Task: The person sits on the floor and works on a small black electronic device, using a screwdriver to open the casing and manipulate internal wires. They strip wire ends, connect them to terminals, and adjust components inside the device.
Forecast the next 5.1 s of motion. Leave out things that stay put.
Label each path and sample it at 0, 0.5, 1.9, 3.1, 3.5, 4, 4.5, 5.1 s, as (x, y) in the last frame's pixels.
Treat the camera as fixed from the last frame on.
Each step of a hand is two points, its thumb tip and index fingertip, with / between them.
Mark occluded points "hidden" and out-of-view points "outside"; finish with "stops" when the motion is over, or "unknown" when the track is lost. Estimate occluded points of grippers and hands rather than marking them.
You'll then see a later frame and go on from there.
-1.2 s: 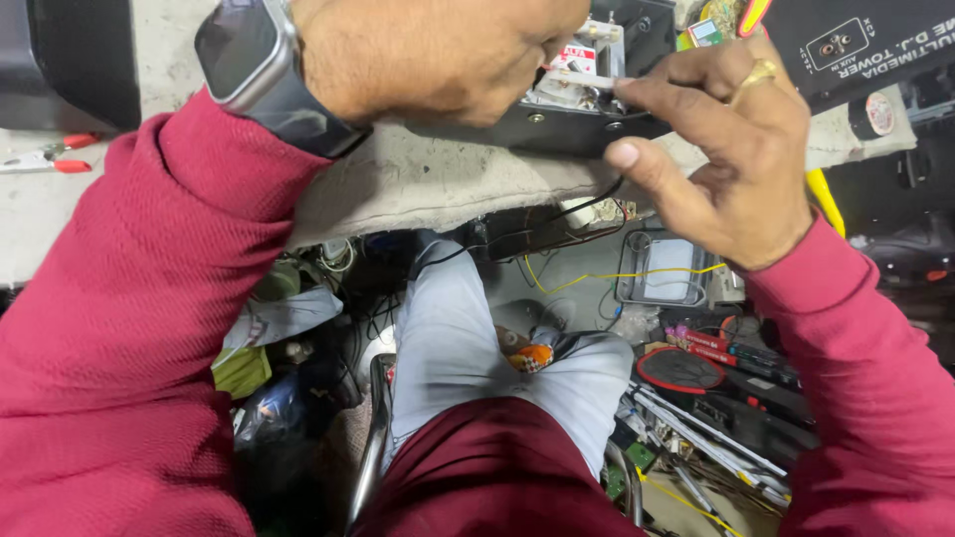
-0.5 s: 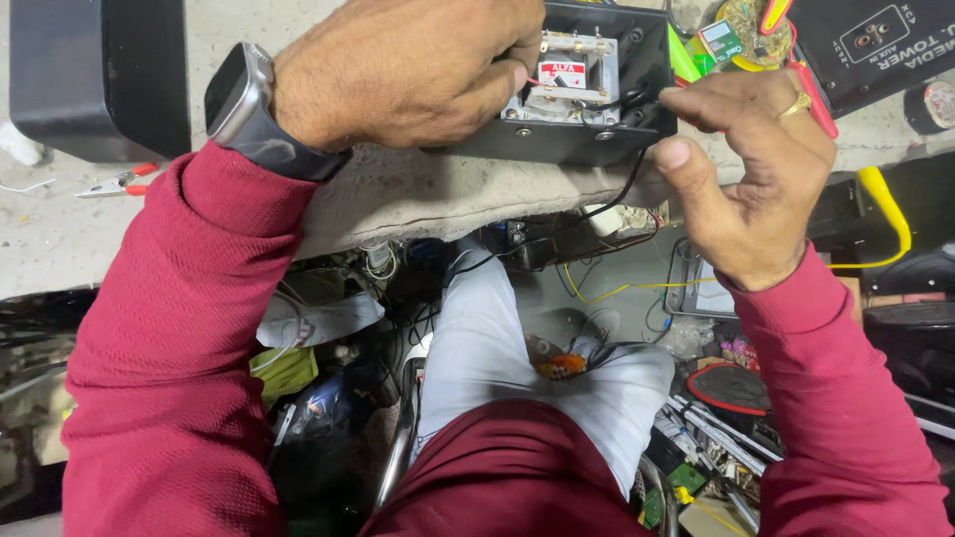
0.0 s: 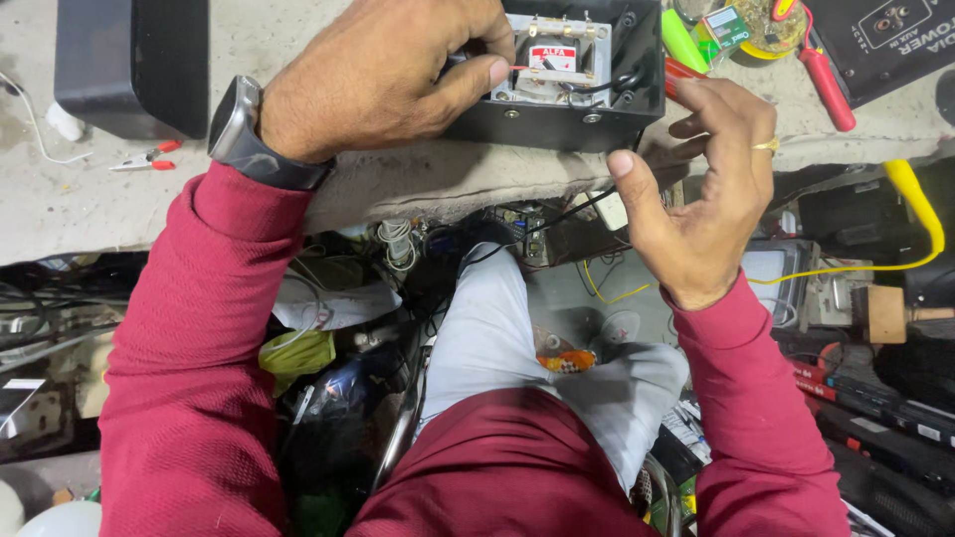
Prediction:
black speaker casing with transformer: (555, 72) (555, 72) (561, 78) (536, 78) (516, 107) (499, 121) (506, 124) (507, 121)
thin red wire: (530, 70) (534, 72) (559, 78) (547, 85) hidden hidden hidden hidden
left hand: (494, 74)/(486, 61) (510, 91)/(498, 62) (514, 85)/(500, 73) (512, 90)/(495, 78) (515, 101)/(526, 63) (491, 102)/outside (492, 92)/outside (494, 72)/(494, 58)
right hand: (617, 149)/(688, 86) (640, 149)/(715, 95) (625, 65)/(643, 61) (581, 121)/(640, 69) (564, 51)/outside (529, 154)/(560, 44) (551, 92)/(557, 69) (529, 81)/(540, 72)

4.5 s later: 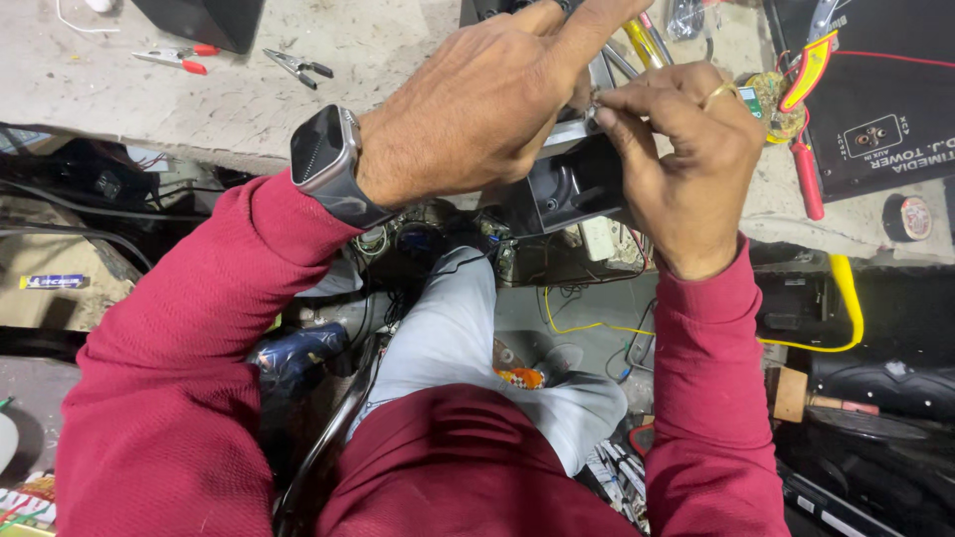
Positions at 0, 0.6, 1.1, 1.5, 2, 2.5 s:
left hand: (551, 99)/outside (559, 81)/(562, 69) (570, 88)/(587, 71) (575, 92)/(588, 71) (577, 97)/(574, 80) (574, 90)/(572, 80)
right hand: (602, 115)/(616, 96) (587, 99)/(600, 94) (619, 81)/(629, 94) (617, 77)/(625, 92) (580, 95)/(634, 52) (596, 87)/(643, 47)

